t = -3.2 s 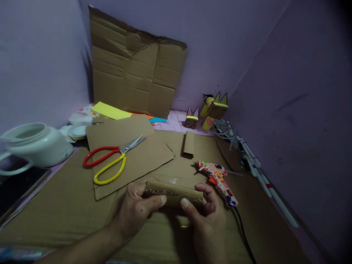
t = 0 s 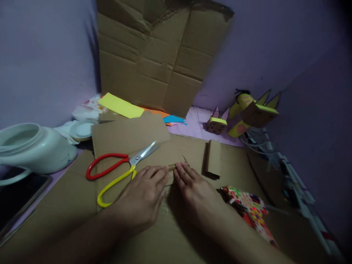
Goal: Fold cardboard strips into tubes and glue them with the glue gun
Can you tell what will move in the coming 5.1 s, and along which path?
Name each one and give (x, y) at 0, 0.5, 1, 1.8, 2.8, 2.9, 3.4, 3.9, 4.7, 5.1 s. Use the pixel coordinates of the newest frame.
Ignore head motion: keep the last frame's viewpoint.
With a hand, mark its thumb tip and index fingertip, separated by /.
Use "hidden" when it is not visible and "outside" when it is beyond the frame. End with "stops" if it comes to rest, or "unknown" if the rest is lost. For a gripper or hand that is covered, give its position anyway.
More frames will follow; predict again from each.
glued cardboard tube: (171, 172) (170, 171) (169, 175) (176, 198) (180, 194) (180, 194) (188, 200) (192, 211) (209, 199) (199, 204)
left hand: (164, 191)/(173, 178) (164, 191)/(173, 174) (162, 182)/(165, 170) (170, 202)/(176, 200) (169, 194)/(175, 194) (167, 193)/(173, 190) (169, 201)/(177, 199) (171, 206)/(182, 202) (154, 192)/(155, 172) (175, 216)/(173, 214)
right hand: (181, 190)/(172, 170) (177, 188)/(171, 170) (182, 174)/(174, 172) (178, 200)/(174, 195) (186, 199)/(188, 185) (203, 200)/(208, 179) (209, 205)/(213, 199) (210, 224)/(202, 228) (238, 222)/(237, 238) (222, 224)/(207, 223)

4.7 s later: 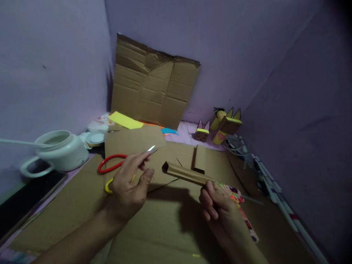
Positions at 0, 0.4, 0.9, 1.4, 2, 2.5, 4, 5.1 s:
glued cardboard tube: (188, 175) (181, 177) (175, 178) (176, 200) (173, 200) (183, 192) (188, 205) (189, 213)
left hand: (151, 168)/(152, 155) (164, 180)/(165, 185) (164, 189)/(160, 193) (168, 213)/(168, 224) (169, 213)/(181, 210) (168, 192)/(174, 193) (168, 205)/(175, 189) (180, 227)/(184, 225)
right hand: (204, 182)/(207, 199) (196, 188)/(189, 195) (190, 185)/(188, 191) (180, 209)/(171, 181) (178, 209)/(172, 190) (190, 200)/(200, 175) (212, 225)/(201, 213) (200, 239)/(187, 227)

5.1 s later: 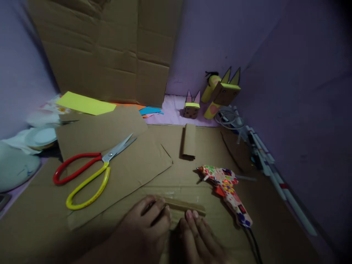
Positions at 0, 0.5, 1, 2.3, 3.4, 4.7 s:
glued cardboard tube: (179, 208) (173, 204) (180, 213) (178, 220) (168, 196) (170, 197)
left hand: (168, 230)/(173, 222) (166, 218)/(165, 224) (172, 235)/(179, 223) (157, 200)/(164, 207) (158, 214)/(159, 199) (149, 200)/(137, 218)

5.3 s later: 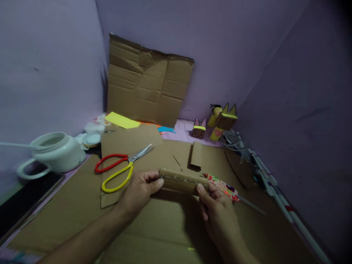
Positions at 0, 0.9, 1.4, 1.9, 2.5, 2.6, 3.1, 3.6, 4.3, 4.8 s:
glued cardboard tube: (183, 183) (180, 184) (162, 168) (165, 175) (173, 177) (173, 174) (183, 182) (183, 185) stops
colorful patterned glue gun: (227, 191) (227, 191) (225, 192) (245, 180) (231, 157) stops
left hand: (166, 182)/(166, 189) (159, 180)/(158, 188) (146, 165)/(143, 162) (148, 169)/(146, 167) (155, 173)/(152, 170) (157, 174)/(153, 170) (171, 186)/(174, 180) (171, 180)/(179, 184) (170, 184)/(175, 185) (170, 182)/(175, 183)
right hand: (195, 183)/(198, 192) (197, 186)/(202, 201) (221, 209)/(226, 205) (241, 193)/(246, 199) (217, 168)/(219, 169) (205, 175)/(205, 175) (196, 185)/(191, 179) (196, 184)/(189, 182) (194, 186)/(187, 187) (185, 203)/(185, 187)

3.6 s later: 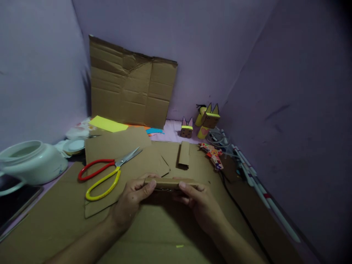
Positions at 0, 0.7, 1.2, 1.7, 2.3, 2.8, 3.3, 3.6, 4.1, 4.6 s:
glued cardboard tube: (169, 186) (168, 188) (169, 186) (170, 187) (171, 188) (174, 186) (171, 185) (168, 185) (162, 178) (172, 184)
left hand: (157, 182)/(165, 185) (156, 185)/(162, 186) (156, 184)/(161, 184) (157, 189)/(161, 196) (164, 199)/(165, 199) (163, 194)/(170, 191) (160, 192)/(164, 192) (159, 192)/(159, 196) (152, 182)/(151, 191) (162, 190)/(160, 196)
right hand: (180, 183)/(175, 182) (178, 185)/(173, 187) (170, 202)/(171, 187) (170, 199)/(171, 192) (172, 199)/(172, 191) (174, 195)/(172, 190) (178, 193)/(176, 191) (179, 192)/(178, 194) (205, 172)/(196, 185) (181, 185)/(176, 192)

